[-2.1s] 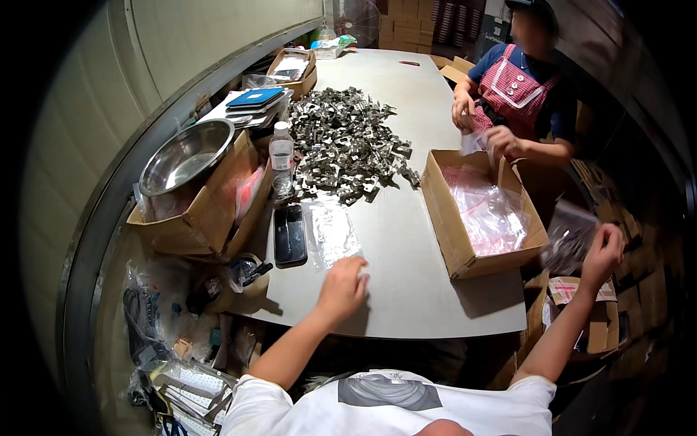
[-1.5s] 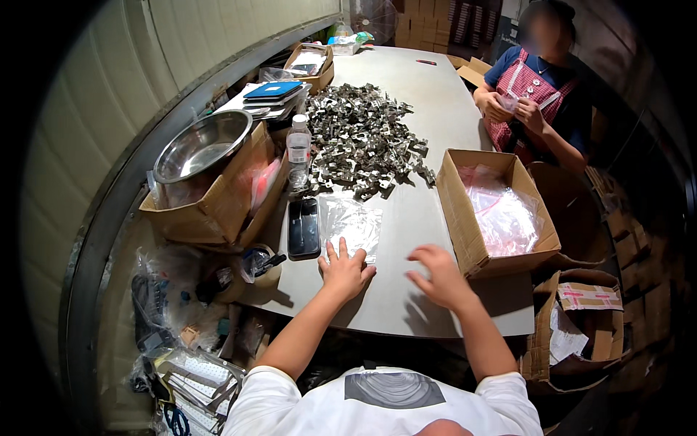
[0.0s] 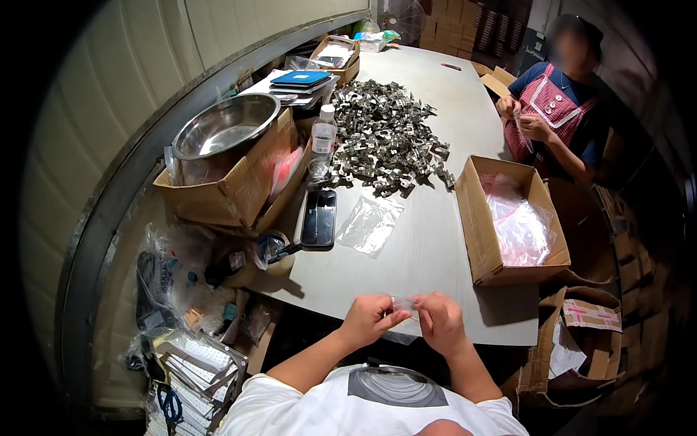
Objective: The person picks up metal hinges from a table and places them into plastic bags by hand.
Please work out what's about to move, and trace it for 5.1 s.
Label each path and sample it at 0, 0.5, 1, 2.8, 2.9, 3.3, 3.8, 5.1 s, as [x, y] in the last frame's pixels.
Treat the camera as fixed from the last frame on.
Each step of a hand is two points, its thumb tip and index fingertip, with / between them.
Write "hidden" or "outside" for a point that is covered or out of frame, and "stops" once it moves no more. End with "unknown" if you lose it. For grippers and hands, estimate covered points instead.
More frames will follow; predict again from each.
small clear zip bag: [402, 316] [386, 322] [367, 314] hidden [269, 299] [360, 345] [391, 328] [417, 279]
metal hinge: hidden hidden hidden hidden hidden [424, 245] [411, 293] [416, 279]
left hand: [404, 312]/[396, 315] [399, 310]/[397, 316] [389, 312]/[386, 319] [277, 330]/[274, 315] [283, 326]/[268, 311] [345, 349]/[356, 342] [378, 303]/[388, 285] [410, 285]/[426, 258]
right hand: [419, 308]/[418, 303] [406, 313]/[410, 303] [403, 312]/[403, 305] unknown

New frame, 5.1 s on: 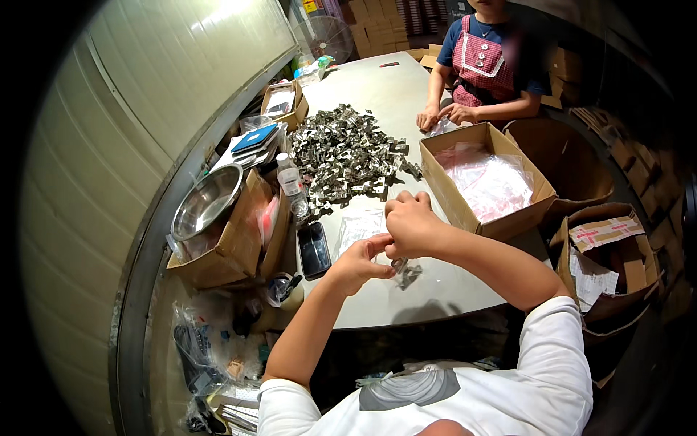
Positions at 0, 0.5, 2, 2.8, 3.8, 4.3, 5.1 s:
small clear zip bag: [401, 268] [352, 215] [373, 269] [374, 275] [396, 323] [397, 334] [391, 329]
metal hinge: [404, 269] [352, 215] [363, 258] [368, 278] hidden hidden hidden
metal hinge: hidden [399, 163] [397, 281] [382, 275] hidden hidden hidden
left hand: [396, 276]/[404, 247] [355, 228]/[355, 198] [380, 291]/[381, 268] [397, 320]/[394, 291] [382, 316]/[374, 309] [393, 323]/[375, 327] [371, 323]/[341, 336]
right hand: [395, 252]/[396, 233] [387, 185]/[388, 183] [415, 277]/[412, 283] [401, 301]/[394, 295] [412, 321]/[408, 304] [402, 326]/[404, 319] [415, 321]/[411, 316]

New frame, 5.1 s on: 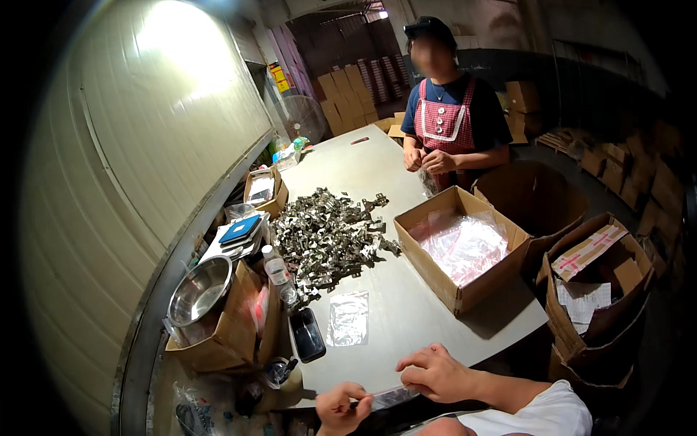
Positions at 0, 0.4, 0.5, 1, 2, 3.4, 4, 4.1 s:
small clear zip bag: [390, 398] [390, 399] [405, 389] [530, 206] hidden hidden hidden hidden
small clear zip bag: [347, 318] [347, 318] [347, 318] [346, 316] [372, 329] [359, 336] [388, 348] [389, 342]
left hand: [369, 395]/[343, 410] [358, 400]/[339, 409] [369, 395]/[346, 405] [370, 334]/[355, 327] [356, 319]/[363, 319] [345, 326]/[345, 328] [374, 339]/[373, 340] [375, 335]/[375, 335]
right hand: [412, 386]/[407, 383] [422, 377]/[426, 370] [433, 361]/[441, 354] [488, 211]/[496, 211] [374, 313]/[371, 312] [367, 337]/[368, 332] [363, 280]/[367, 266] [363, 259]/[370, 241]

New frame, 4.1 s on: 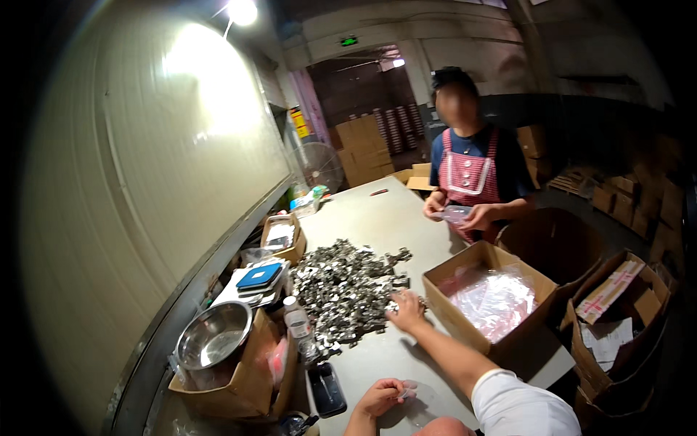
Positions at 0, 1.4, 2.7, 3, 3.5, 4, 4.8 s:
small clear zip bag: [415, 399] [385, 419] [406, 415] [404, 408] [396, 405] [390, 400] [388, 400]
metal hinge: hidden [359, 375] [407, 410] [402, 405] [388, 398] stops
metal hinge: hidden [432, 354] [432, 354] [432, 354] [416, 356] [420, 378] [427, 419]
left hand: [399, 391]/[399, 392] [387, 435]/[393, 423] [408, 421]/[408, 395] [399, 417]/[398, 389] [402, 428]/[410, 412] [404, 422]/[405, 410] [405, 428]/[402, 410]
right hand: [387, 314]/[394, 296] [370, 376]/[372, 366] [414, 417]/[412, 411] [409, 421]/[414, 414] [411, 366]/[412, 348] [421, 355]/[417, 347] [451, 420]/[453, 408]

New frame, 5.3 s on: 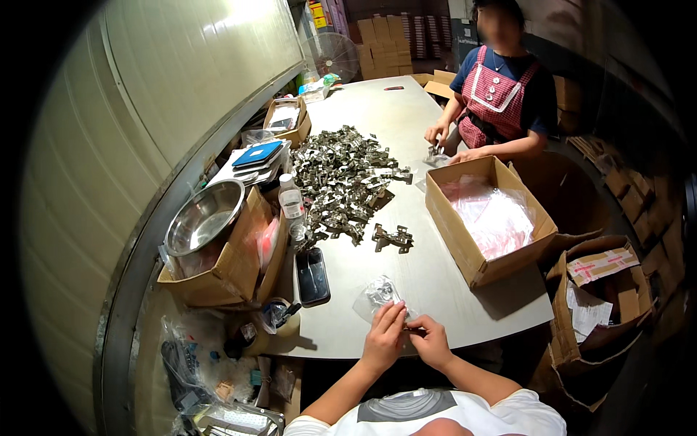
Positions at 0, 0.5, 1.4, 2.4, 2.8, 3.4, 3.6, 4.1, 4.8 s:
small clear zip bag: [382, 302] [379, 308] [393, 341] [391, 351] [469, 320] hidden hidden hidden hidden
metal hinge: [407, 327] [385, 314] hidden hidden hidden hidden hidden hidden hidden
bunch of clear zip bags: hidden hidden hidden hidden hidden [495, 212] [495, 212] [487, 204] [482, 172]
left hand: [397, 328]/[404, 310] [403, 356]/[399, 329] [377, 331]/[360, 317] [357, 334]/[327, 334] [387, 319]/[371, 304] [403, 284]/[395, 269] [402, 269]/[393, 256] [402, 268]/[394, 258] [405, 272]/[398, 262]
right hand: [407, 330]/[411, 327] [399, 329]/[396, 317] [408, 332]/[410, 327] [427, 347]/[432, 341] [488, 293]/[491, 289] [490, 237]/[487, 212] [485, 261]/[468, 226] [483, 240]/[482, 224] [503, 194]/[497, 187]

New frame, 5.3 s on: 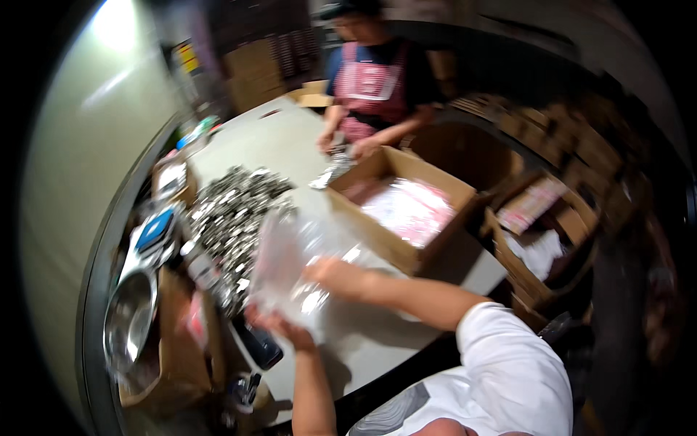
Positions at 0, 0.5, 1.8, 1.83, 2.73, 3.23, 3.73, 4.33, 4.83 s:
bunch of clear zip bags: [296, 272] [316, 298] hidden hidden hidden hidden hidden hidden hidden
small clear zip bag: hidden hidden [484, 380] [484, 380] [484, 380] [484, 382] [482, 376] [494, 375] [568, 346]
left hand: [277, 310]/[258, 299] [312, 300]/[300, 288] [352, 303]/[336, 285] [357, 304]/[342, 285] [436, 323]/[425, 307] [435, 324]/[425, 310] [436, 322]/[426, 307] [437, 318]/[429, 303] [389, 288]/[375, 270]
right hand: [320, 282]/[309, 278] [366, 343]/[359, 337] [467, 411]/[462, 417] [467, 410]/[462, 417] [455, 392]/[456, 391] [456, 380]/[454, 385] [456, 374]/[454, 385] [458, 385]/[468, 382] [501, 393]/[512, 372]

